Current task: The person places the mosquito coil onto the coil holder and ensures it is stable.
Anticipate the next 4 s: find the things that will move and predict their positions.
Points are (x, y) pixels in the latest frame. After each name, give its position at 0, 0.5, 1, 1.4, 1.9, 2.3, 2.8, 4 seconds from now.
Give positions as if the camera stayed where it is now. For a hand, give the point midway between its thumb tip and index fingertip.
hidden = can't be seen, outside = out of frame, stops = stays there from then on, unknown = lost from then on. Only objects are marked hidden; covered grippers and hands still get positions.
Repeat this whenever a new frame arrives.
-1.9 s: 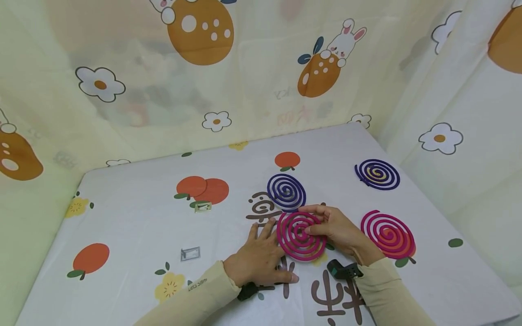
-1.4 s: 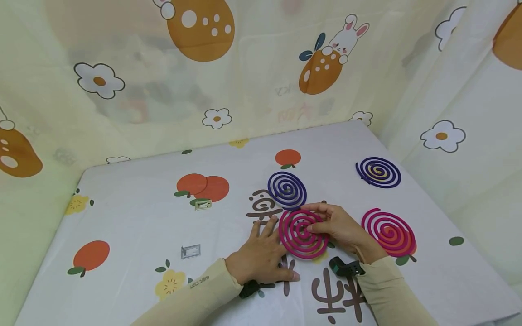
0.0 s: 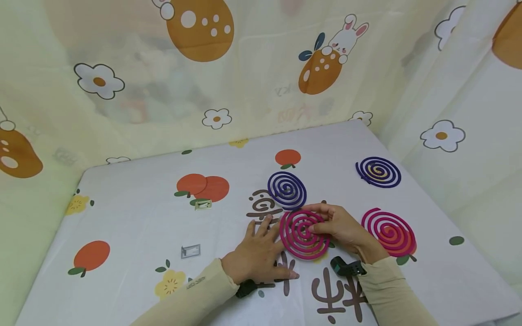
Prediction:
silver metal coil holder: (191, 251) (191, 251) (191, 251) (191, 251) (191, 251) (191, 251) (191, 251) (203, 254)
left hand: (305, 248) (295, 235) (294, 234) (296, 235) (293, 236) (263, 228) (203, 242) (211, 255)
right hand: (312, 217) (314, 218) (316, 219) (318, 220) (321, 217) (349, 209) (397, 206) (403, 225)

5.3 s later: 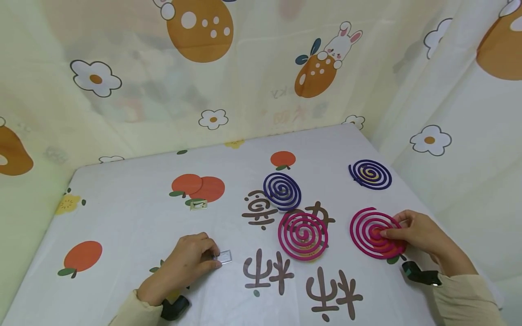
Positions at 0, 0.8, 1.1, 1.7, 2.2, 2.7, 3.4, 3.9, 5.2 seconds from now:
pink mosquito coil: (378, 234) (372, 235) (369, 238) (357, 238) (328, 246) (297, 247) (261, 244) (245, 246) (236, 251)
silver metal coil holder: (223, 257) (234, 257) (236, 257) (242, 260) (241, 257) (240, 256) hidden hidden hidden
left hand: (230, 258) (240, 257) (242, 256) (245, 256) (247, 255) (240, 262) (243, 268) (244, 268) unknown
right hand: (391, 225) (386, 223) (384, 225) (372, 224) (343, 228) (312, 230) (275, 225) (259, 227) (249, 232)

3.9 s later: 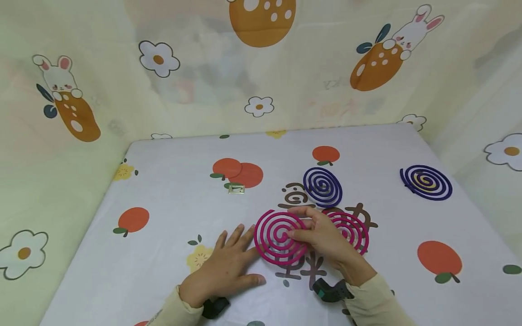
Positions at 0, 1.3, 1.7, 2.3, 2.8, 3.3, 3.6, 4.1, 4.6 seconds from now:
pink mosquito coil: (282, 237) (271, 240) stops
right hand: (296, 220) (284, 223) stops

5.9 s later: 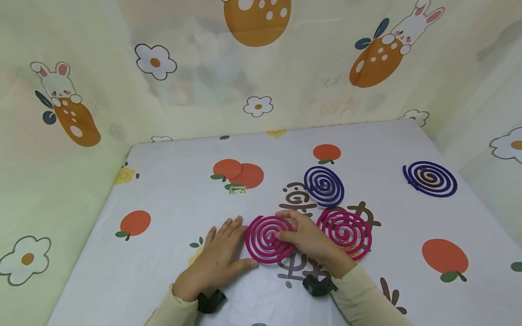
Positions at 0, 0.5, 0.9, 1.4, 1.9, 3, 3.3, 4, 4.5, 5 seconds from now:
pink mosquito coil: (270, 239) (268, 231) (267, 221) (266, 217) (267, 216) (268, 204) (269, 200) stops
left hand: (261, 242) (260, 233) (259, 225) (259, 220) (260, 222) (260, 212) (260, 210) stops
right hand: (283, 222) (281, 215) (282, 208) (282, 202) (282, 203) (283, 195) (284, 191) stops

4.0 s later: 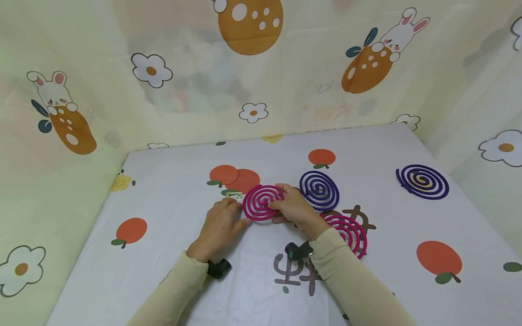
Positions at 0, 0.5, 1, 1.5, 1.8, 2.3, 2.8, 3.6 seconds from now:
left hand: (255, 213) (255, 213) (254, 212) (244, 195) (238, 191) (241, 192) (243, 195) (241, 200)
right hand: (280, 193) (280, 193) (281, 192) (294, 190) (338, 183) (410, 174) (432, 176) (441, 185)

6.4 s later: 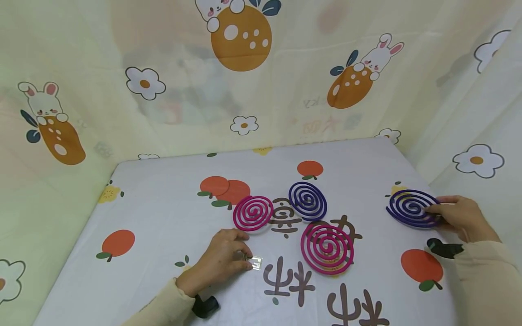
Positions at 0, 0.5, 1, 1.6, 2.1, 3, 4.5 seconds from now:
purple mosquito coil: hidden (399, 212) (386, 212) (349, 222) (321, 232) (276, 248) (264, 258)
left hand: (260, 260) (264, 260) (264, 259) (261, 259) (259, 269) (264, 271) unknown

